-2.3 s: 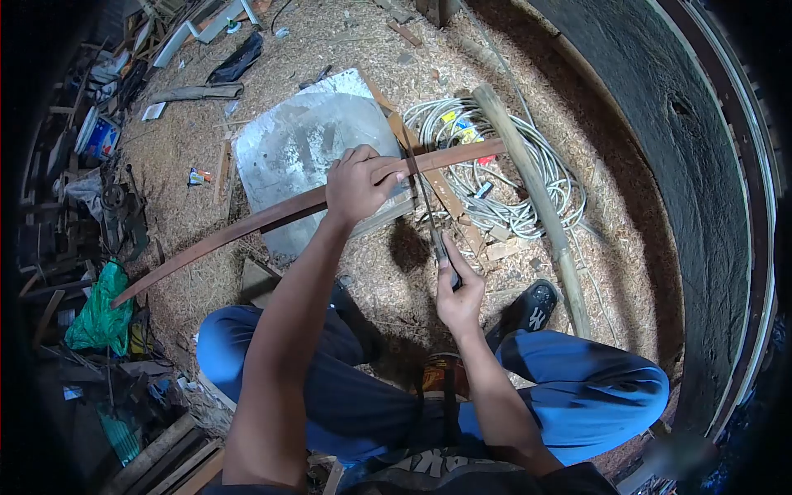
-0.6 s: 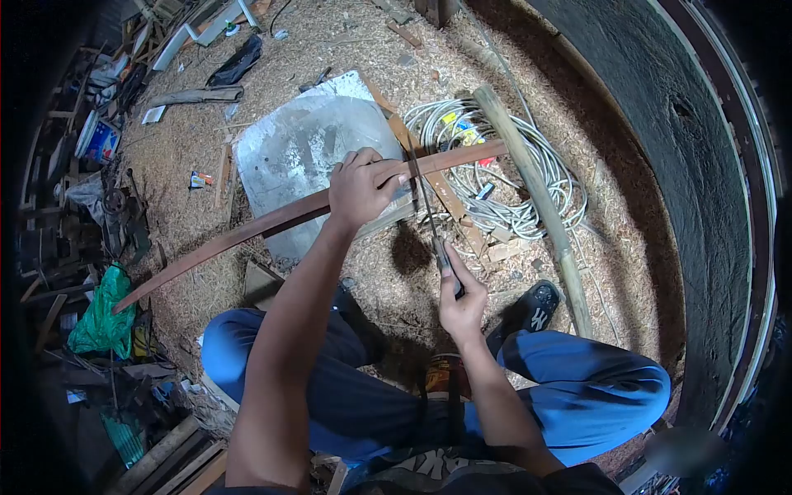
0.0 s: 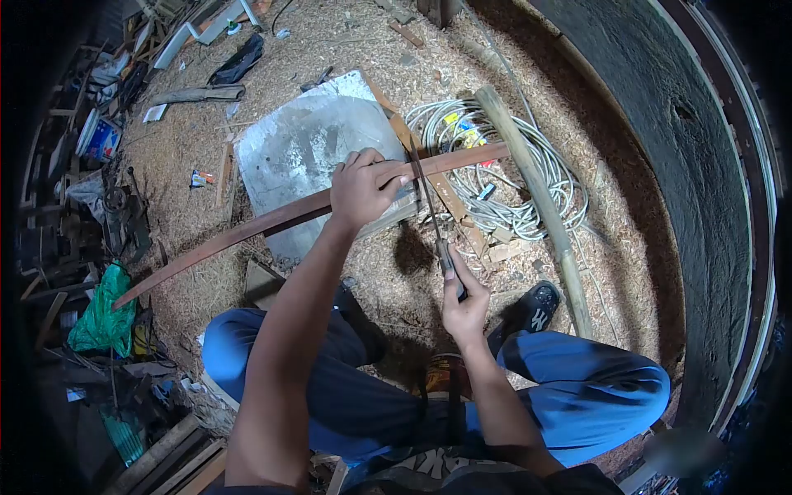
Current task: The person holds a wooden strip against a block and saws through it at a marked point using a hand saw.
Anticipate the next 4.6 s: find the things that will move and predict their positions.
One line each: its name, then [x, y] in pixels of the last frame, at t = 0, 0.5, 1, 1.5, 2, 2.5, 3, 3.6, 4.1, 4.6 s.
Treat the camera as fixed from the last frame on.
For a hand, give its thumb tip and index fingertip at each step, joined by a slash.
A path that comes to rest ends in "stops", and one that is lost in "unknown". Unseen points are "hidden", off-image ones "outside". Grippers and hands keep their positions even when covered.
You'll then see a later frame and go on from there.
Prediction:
hand saw with narrow blade: [439, 236] [440, 224] [439, 237] [447, 211] [440, 235] [442, 239] [439, 238] [438, 232] [441, 235] [441, 243]
right hand: [450, 265]/[451, 238] [451, 258]/[452, 232] [448, 271]/[452, 246] [459, 247]/[462, 222] [451, 268]/[455, 243] [452, 272]/[456, 247] [448, 271]/[453, 245] [449, 266]/[453, 241] [451, 271]/[453, 247] [452, 275]/[455, 252]

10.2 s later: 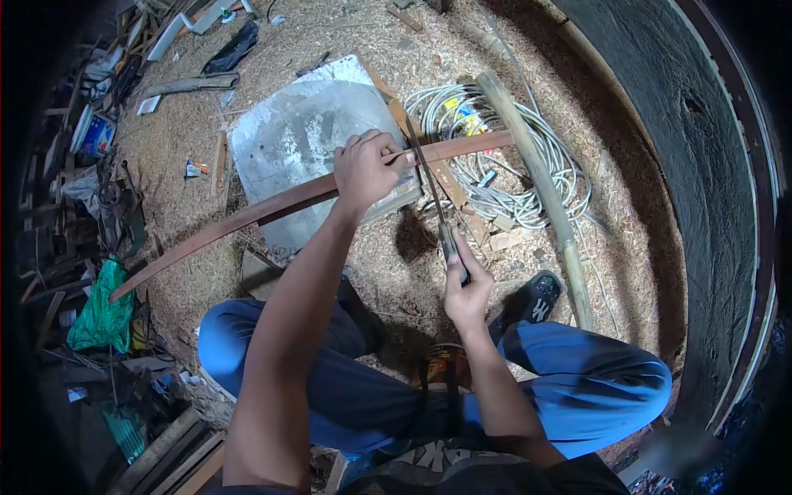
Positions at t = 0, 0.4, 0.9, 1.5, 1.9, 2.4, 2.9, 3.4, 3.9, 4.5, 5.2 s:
hand saw with narrow blade: [442, 220] [443, 234] [440, 212] [442, 222] [444, 217] [442, 221] [478, 216] [479, 212] [476, 211] [452, 209] [443, 218]
long reddish wooden strip: [302, 192] [302, 192] [303, 192] [305, 191] [304, 192] [305, 192] [307, 190] [326, 181] [326, 181] [304, 192] [296, 197]
left hand: [410, 157]/[394, 155] [410, 153]/[393, 152] [410, 155]/[393, 154] [411, 155]/[397, 155] [404, 148]/[393, 153] [398, 144]/[388, 149] [398, 145]/[389, 150] [392, 136]/[383, 143] [391, 136]/[384, 143] [383, 120]/[377, 141] [386, 124]/[378, 137]
right hand: [453, 253]/[456, 228] [452, 266]/[454, 241] [455, 248]/[458, 222] [451, 255]/[454, 232] [457, 254]/[460, 228] [453, 257]/[456, 231] [483, 246]/[488, 224] [481, 243]/[487, 226] [475, 242]/[484, 223] [450, 262]/[467, 226] [456, 261]/[458, 239]

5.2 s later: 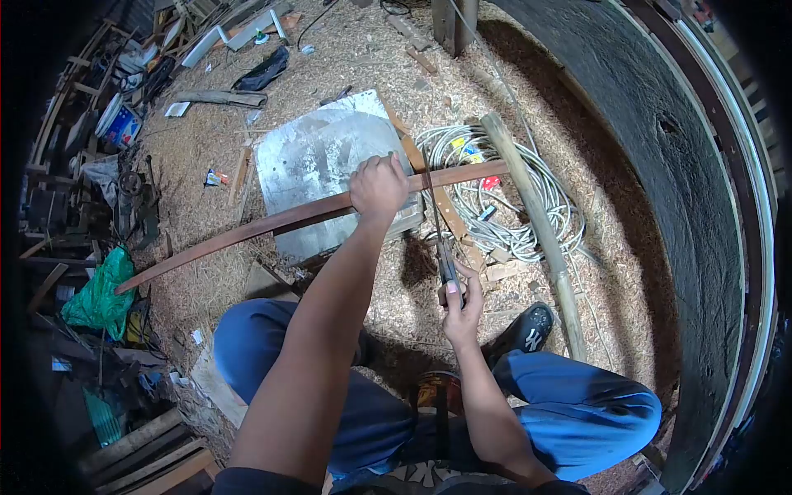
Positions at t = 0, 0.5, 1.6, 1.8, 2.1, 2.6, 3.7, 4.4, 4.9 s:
hand saw with narrow blade: [441, 239] [439, 248] [437, 250] [439, 252] [439, 251] [437, 253] [442, 251] [441, 256] [438, 229]
right hand: [449, 279]/[453, 260] [454, 287]/[455, 269] [447, 287]/[444, 302] [453, 286]/[448, 305] [453, 286]/[448, 305] [453, 285]/[444, 310] [457, 285]/[452, 304] [455, 288]/[450, 308] [452, 263]/[447, 282]

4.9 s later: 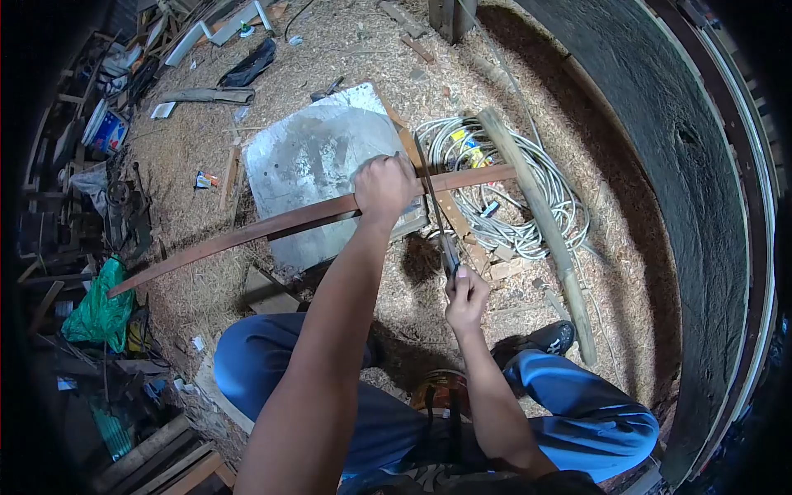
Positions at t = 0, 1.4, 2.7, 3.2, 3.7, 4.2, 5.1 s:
hand saw with narrow blade: [443, 234] [446, 254] [446, 246] [450, 278] [446, 250] [452, 263] [459, 257]
right hand: [459, 270]/[453, 290] [462, 285]/[456, 308] [460, 280]/[456, 300] [462, 305]/[458, 322] [461, 283]/[457, 304] [467, 298]/[462, 317] [478, 290]/[474, 313]

